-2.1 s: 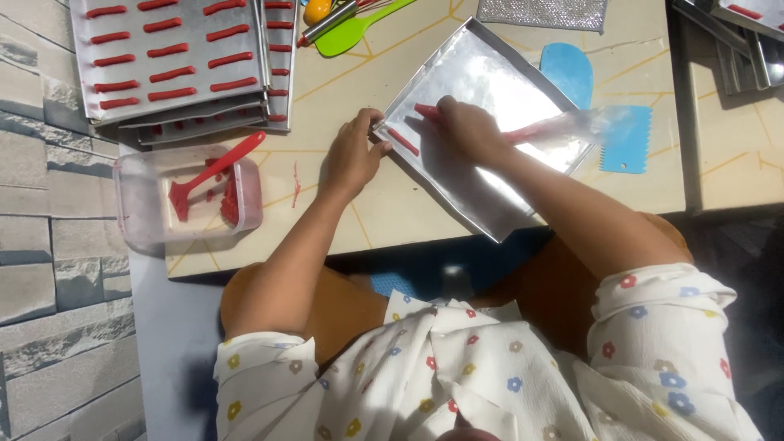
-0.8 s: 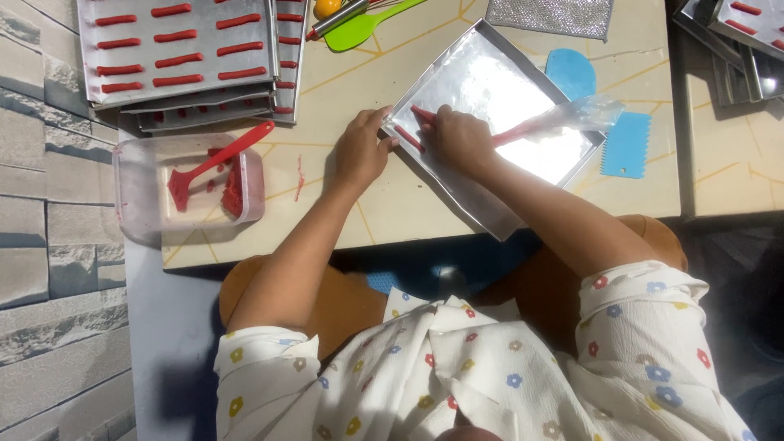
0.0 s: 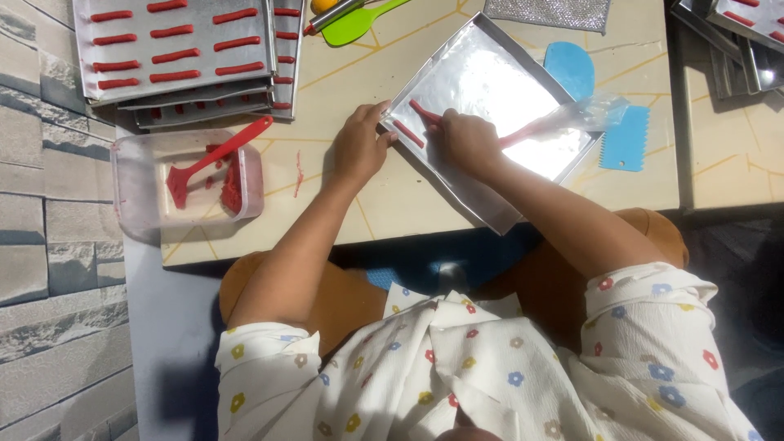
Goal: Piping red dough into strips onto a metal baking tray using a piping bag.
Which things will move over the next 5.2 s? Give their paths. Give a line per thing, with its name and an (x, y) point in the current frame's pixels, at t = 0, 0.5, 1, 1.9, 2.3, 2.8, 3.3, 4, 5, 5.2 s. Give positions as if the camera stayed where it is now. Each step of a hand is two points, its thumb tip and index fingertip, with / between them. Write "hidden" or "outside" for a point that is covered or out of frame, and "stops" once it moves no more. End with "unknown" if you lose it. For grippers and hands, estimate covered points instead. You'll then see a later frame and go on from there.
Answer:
piping bag of red dough: (500, 141) (506, 147) (510, 153) (523, 145) (540, 120) (509, 125) (507, 125) (512, 134) (518, 149) (519, 150)
right hand: (431, 127)/(444, 134) (438, 135)/(447, 143) (442, 142)/(452, 147) (460, 146)/(472, 144) (487, 111)/(484, 106) (432, 103)/(448, 107) (434, 97)/(450, 108) (442, 103)/(455, 113) (454, 113)/(467, 123) (457, 115)/(471, 126)

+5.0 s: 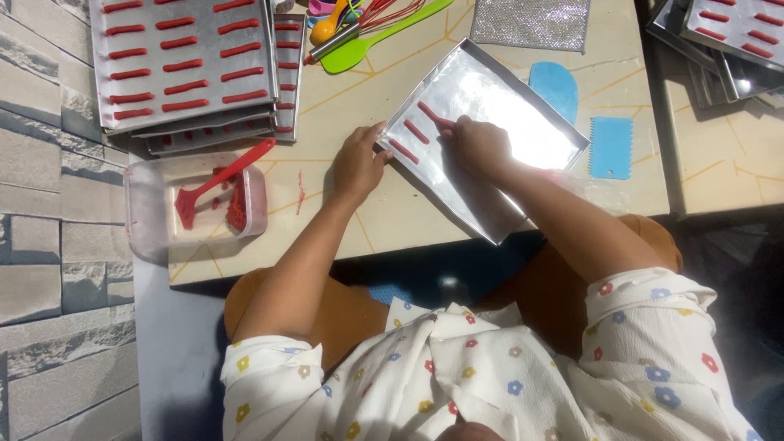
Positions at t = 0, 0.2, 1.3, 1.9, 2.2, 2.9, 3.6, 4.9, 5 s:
piping bag of red dough: (510, 162) (511, 163) (522, 163) (510, 127) (497, 128) (494, 129) (498, 133) (512, 145) (512, 145)
right hand: (447, 130)/(460, 139) (450, 132)/(464, 141) (461, 145)/(475, 150) (458, 107)/(470, 106) (445, 111)/(458, 111) (449, 112)/(460, 113) (456, 111)/(466, 119) (473, 125)/(481, 128) (473, 125)/(481, 128)

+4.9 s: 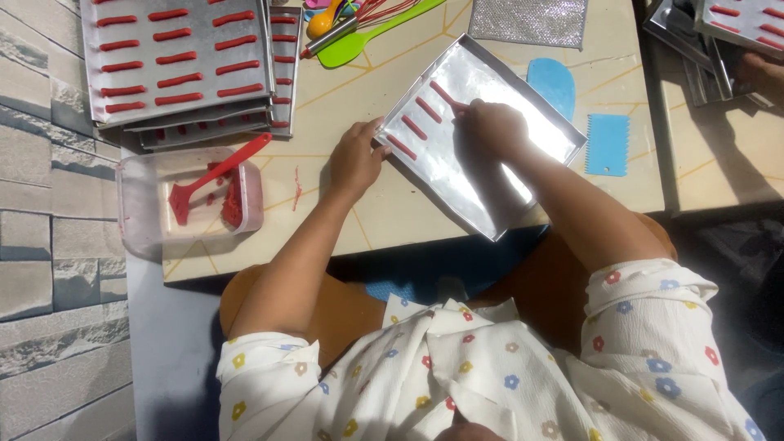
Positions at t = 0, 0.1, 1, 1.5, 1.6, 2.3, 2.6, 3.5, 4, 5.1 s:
piping bag of red dough: (511, 141) (511, 140) (514, 136) (530, 125) (532, 126) (547, 110) (546, 109) (538, 105) (520, 123) (487, 119)
left hand: (386, 149)/(379, 122) (386, 149)/(378, 122) (385, 150)/(379, 123) (384, 149)/(377, 130) (385, 147)/(377, 130) (386, 150)/(386, 129) (396, 151)/(382, 118) (404, 167)/(379, 116) (402, 172)/(376, 124) (399, 172)/(375, 126)
right hand: (472, 121)/(480, 124) (472, 120)/(480, 123) (482, 126)/(487, 129) (480, 107)/(498, 121) (478, 108)/(500, 121) (512, 76)/(520, 81) (509, 64)/(521, 53) (502, 57)/(515, 65) (483, 79)/(486, 85) (440, 101)/(452, 100)

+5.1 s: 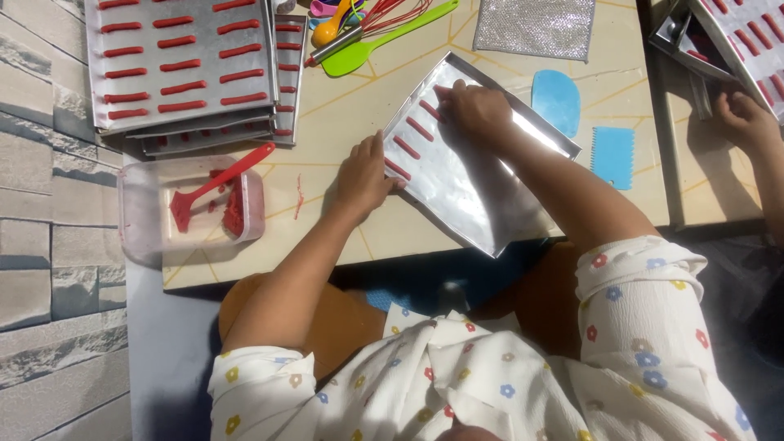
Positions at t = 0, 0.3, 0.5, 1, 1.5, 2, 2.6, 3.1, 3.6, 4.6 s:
piping bag of red dough: (492, 130) (492, 130) (492, 130) (496, 134) (504, 141) (510, 147) (526, 144) (504, 126) stops
right hand: (445, 111)/(458, 110) (444, 102)/(458, 109) (439, 106)/(456, 103) (455, 105)/(467, 121) (464, 120)/(473, 118) (470, 128)/(479, 129) (488, 129)/(491, 125) (458, 78)/(476, 85) (452, 74)/(466, 87) (462, 90)/(467, 94)

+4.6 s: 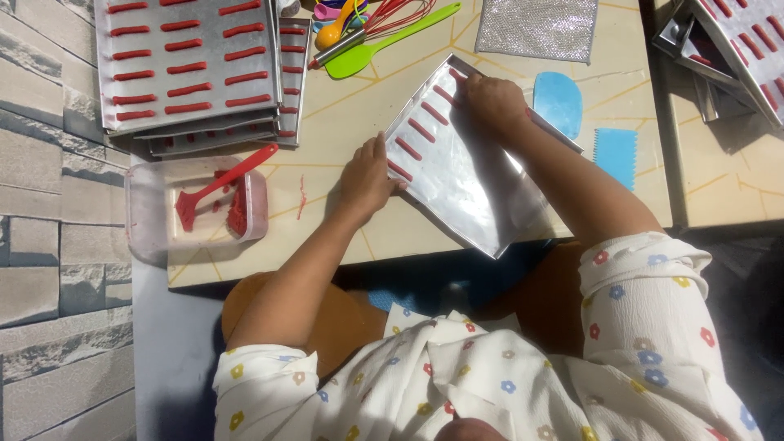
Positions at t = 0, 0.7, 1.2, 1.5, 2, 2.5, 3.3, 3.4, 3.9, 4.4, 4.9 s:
piping bag of red dough: (506, 127) (515, 134) (520, 140) (530, 148) (541, 179) (528, 176) (491, 154) (485, 155) (440, 179) (431, 178) (427, 165)
metal baking tray: (475, 154) (475, 154) (475, 154) (475, 154) (475, 154) (469, 152) (454, 124) stops
left hand: (405, 184)/(382, 134) (406, 186)/(383, 135) (405, 185)/(383, 140) (405, 184)/(384, 140) (400, 175)/(372, 121) (367, 151)/(365, 148) (351, 140)/(354, 124) (360, 144)/(367, 128) (442, 201)/(445, 202) (435, 177)/(445, 185) (425, 185)/(436, 204)
right hand: (466, 93)/(470, 97) (480, 104)/(482, 112) (489, 115)/(490, 112) (489, 118)/(500, 118) (490, 130)/(505, 140) (483, 144)/(493, 149) (477, 143)/(477, 129) (474, 135)/(473, 131) (433, 167)/(435, 144) (408, 179)/(411, 172) (395, 163)/(407, 155)

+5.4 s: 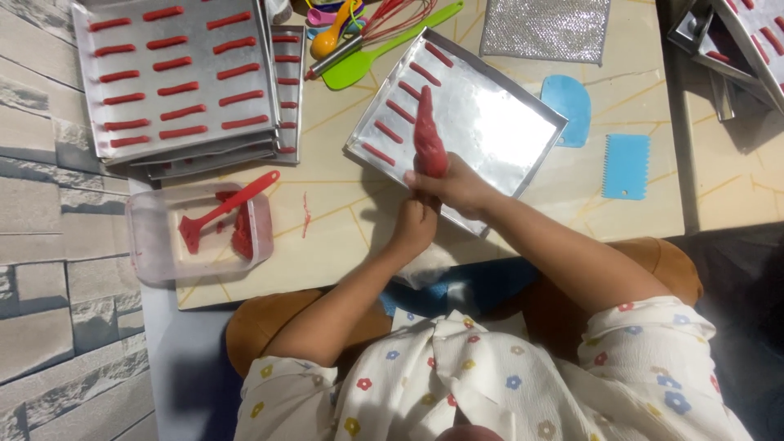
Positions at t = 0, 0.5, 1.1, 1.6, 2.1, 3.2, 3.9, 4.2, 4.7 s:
piping bag of red dough: (430, 169) (412, 176) (403, 171) (398, 175) (387, 179) (368, 179) (434, 194) (447, 195) (476, 205)
left hand: (428, 196)/(437, 213) (419, 188)/(426, 177) (404, 158)/(412, 162) (390, 168)/(406, 174) (379, 162)/(391, 173) (358, 153)/(365, 158) (430, 211)/(442, 220) (455, 221)/(463, 221) (360, 164)/(355, 140)
right hand: (399, 169)/(411, 176) (401, 173)/(394, 159) (410, 183)/(402, 194) (397, 186)/(403, 197) (393, 199)/(395, 210) (395, 227)/(396, 238) (416, 180)/(422, 164) (433, 193)/(439, 166) (418, 185)/(433, 183)

